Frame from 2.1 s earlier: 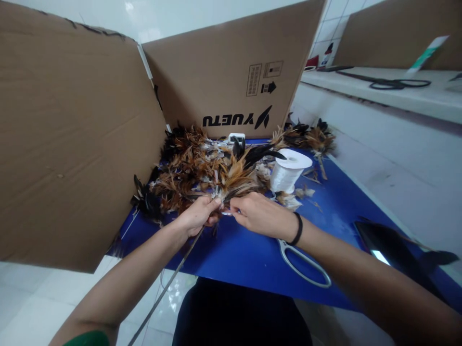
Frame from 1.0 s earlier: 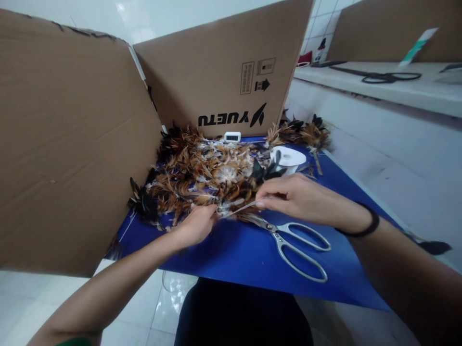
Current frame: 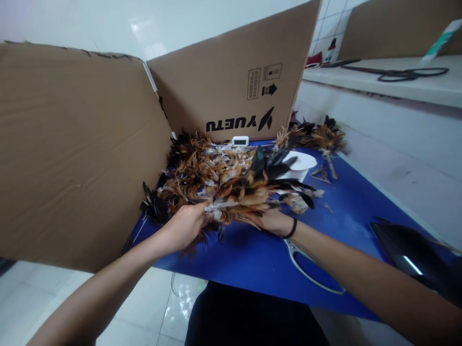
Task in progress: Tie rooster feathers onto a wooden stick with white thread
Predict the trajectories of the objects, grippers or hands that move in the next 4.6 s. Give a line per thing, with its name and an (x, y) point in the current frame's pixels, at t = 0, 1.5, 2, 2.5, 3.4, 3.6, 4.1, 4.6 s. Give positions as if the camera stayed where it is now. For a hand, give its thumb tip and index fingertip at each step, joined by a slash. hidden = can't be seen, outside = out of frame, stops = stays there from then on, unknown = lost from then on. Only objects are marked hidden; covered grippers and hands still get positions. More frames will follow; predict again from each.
wooden stick with rooster feathers: (224, 206) (239, 226) (221, 191) (223, 188) (225, 191) (228, 195) (235, 221) (220, 194)
white thread: (222, 206) (233, 210) (213, 197) (217, 196) (221, 198) (224, 201) (230, 215) (215, 201)
left hand: (208, 213)/(206, 224) (215, 228)/(220, 234) (211, 200)/(207, 209) (218, 194)/(214, 205) (215, 201)/(218, 205) (216, 206)/(219, 210) (222, 221)/(224, 226) (221, 201)/(216, 210)
right hand: (235, 213)/(230, 215) (231, 199)/(232, 198) (227, 199)/(224, 205) (223, 197)/(228, 203) (228, 201)/(224, 205) (231, 204)/(229, 210) (231, 207)/(231, 211) (223, 192)/(221, 186)

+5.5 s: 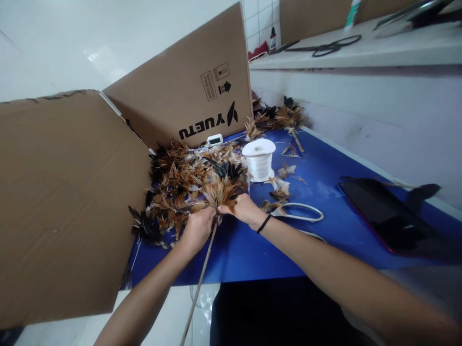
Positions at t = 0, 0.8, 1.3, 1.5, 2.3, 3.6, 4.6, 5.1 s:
wooden stick with rooster feathers: (218, 206) (219, 206) (221, 205) (222, 207) (223, 205) (224, 204) (224, 202) (225, 199)
white thread: (217, 215) (216, 216) (218, 213) (220, 214) (224, 212) (225, 202) (223, 203) (225, 197)
left hand: (214, 214)/(216, 222) (213, 211)/(216, 214) (216, 209)/(219, 212) (218, 210)/(219, 213) (221, 210)/(221, 212) (223, 210)/(222, 213) (220, 212)/(222, 214) (219, 215)/(224, 214)
right hand: (220, 210)/(226, 212) (220, 213)/(229, 211) (225, 212)/(230, 213) (227, 213)/(231, 219) (233, 214)/(228, 213) (225, 207)/(226, 211) stops

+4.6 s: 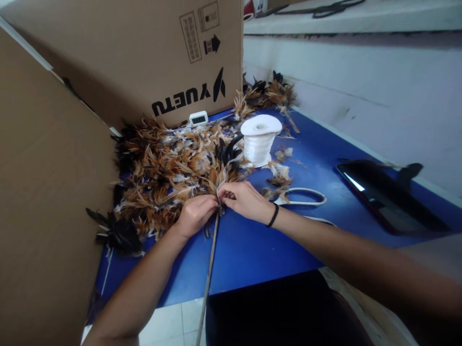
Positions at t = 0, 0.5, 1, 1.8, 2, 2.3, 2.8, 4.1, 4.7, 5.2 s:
left hand: (215, 207)/(219, 208) (214, 210)/(221, 208) (213, 206)/(219, 204) (213, 195)/(215, 194) (214, 195)/(218, 195) (213, 195)/(216, 195) (215, 193)/(209, 194) (222, 199)/(227, 198) (222, 197)/(224, 201) (223, 197)/(219, 199)
right hand: (226, 199)/(218, 201) (223, 196)/(216, 201) (223, 194)/(217, 197) (228, 190)/(226, 189) (230, 191)/(228, 192) (232, 193)/(230, 193) (232, 194)/(231, 194) (230, 197)/(228, 200) (227, 190)/(229, 195) (227, 197)/(233, 202)

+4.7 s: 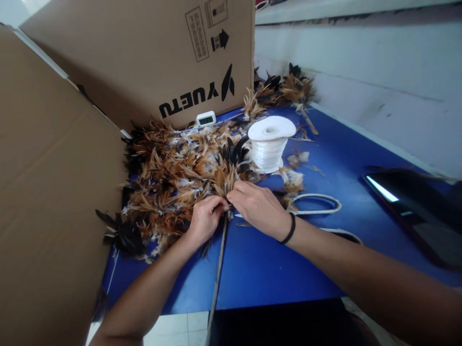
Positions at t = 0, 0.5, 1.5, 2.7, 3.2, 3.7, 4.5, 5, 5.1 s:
white-handled scissors: (297, 213) (297, 213) (292, 224) (270, 228) (264, 225) (253, 220) (283, 226) (287, 236) (285, 234)
white thread: (230, 208) (228, 208) (232, 208) (220, 206) (220, 206) (218, 203) (220, 207) (223, 207) (225, 208)
left hand: (225, 206)/(228, 209) (226, 205)/(223, 207) (227, 207)/(219, 207) (220, 206)/(214, 205) (219, 207)/(213, 204) (218, 208)/(214, 203) (220, 206)/(213, 205) (223, 206)/(217, 205) (224, 206)/(218, 205)
right hand: (231, 199)/(233, 204) (230, 207)/(237, 212) (314, 231)/(294, 217) (271, 248)/(262, 219) (264, 246)/(259, 221) (247, 238)/(248, 222) (280, 250)/(270, 225) (295, 234)/(273, 227) (266, 227)/(257, 221)

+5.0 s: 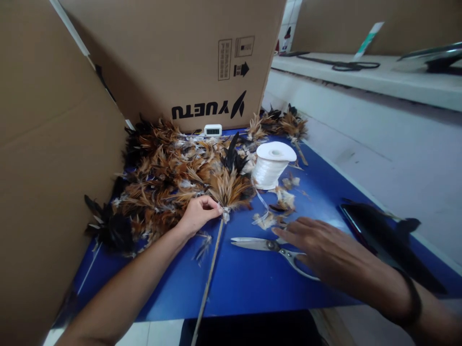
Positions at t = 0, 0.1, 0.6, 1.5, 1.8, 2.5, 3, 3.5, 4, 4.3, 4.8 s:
left hand: (226, 211)/(218, 210) (226, 211)/(219, 210) (226, 211)/(221, 211) (223, 214)/(223, 214) (224, 213)/(225, 212) (223, 208)/(224, 206) (223, 207)/(226, 201) (223, 206)/(221, 196) stops
right hand: (289, 246)/(270, 237) (266, 236)/(258, 230) (230, 213)/(231, 218) (232, 215)/(233, 221) (231, 205)/(224, 206) (230, 203)/(224, 203) (228, 203)/(221, 203) (231, 203)/(225, 205) (233, 205)/(226, 203) (233, 199)/(227, 197) (229, 200)/(223, 203)

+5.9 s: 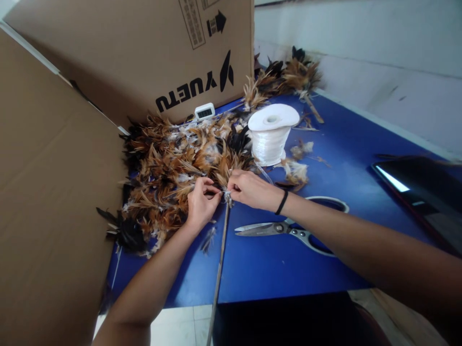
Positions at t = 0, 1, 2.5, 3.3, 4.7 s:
wooden stick with rooster feathers: (229, 190) (214, 186) hidden hidden hidden
black smartphone: (422, 202) (422, 202) (420, 193) (382, 207) (287, 227)
white thread: (227, 194) (215, 190) hidden hidden hidden
left hand: (221, 193)/(213, 183) (217, 195)/(216, 200) unknown
right hand: (234, 191)/(231, 194) (294, 216)/(286, 217) (446, 221)/outside outside (330, 205)/(299, 213)

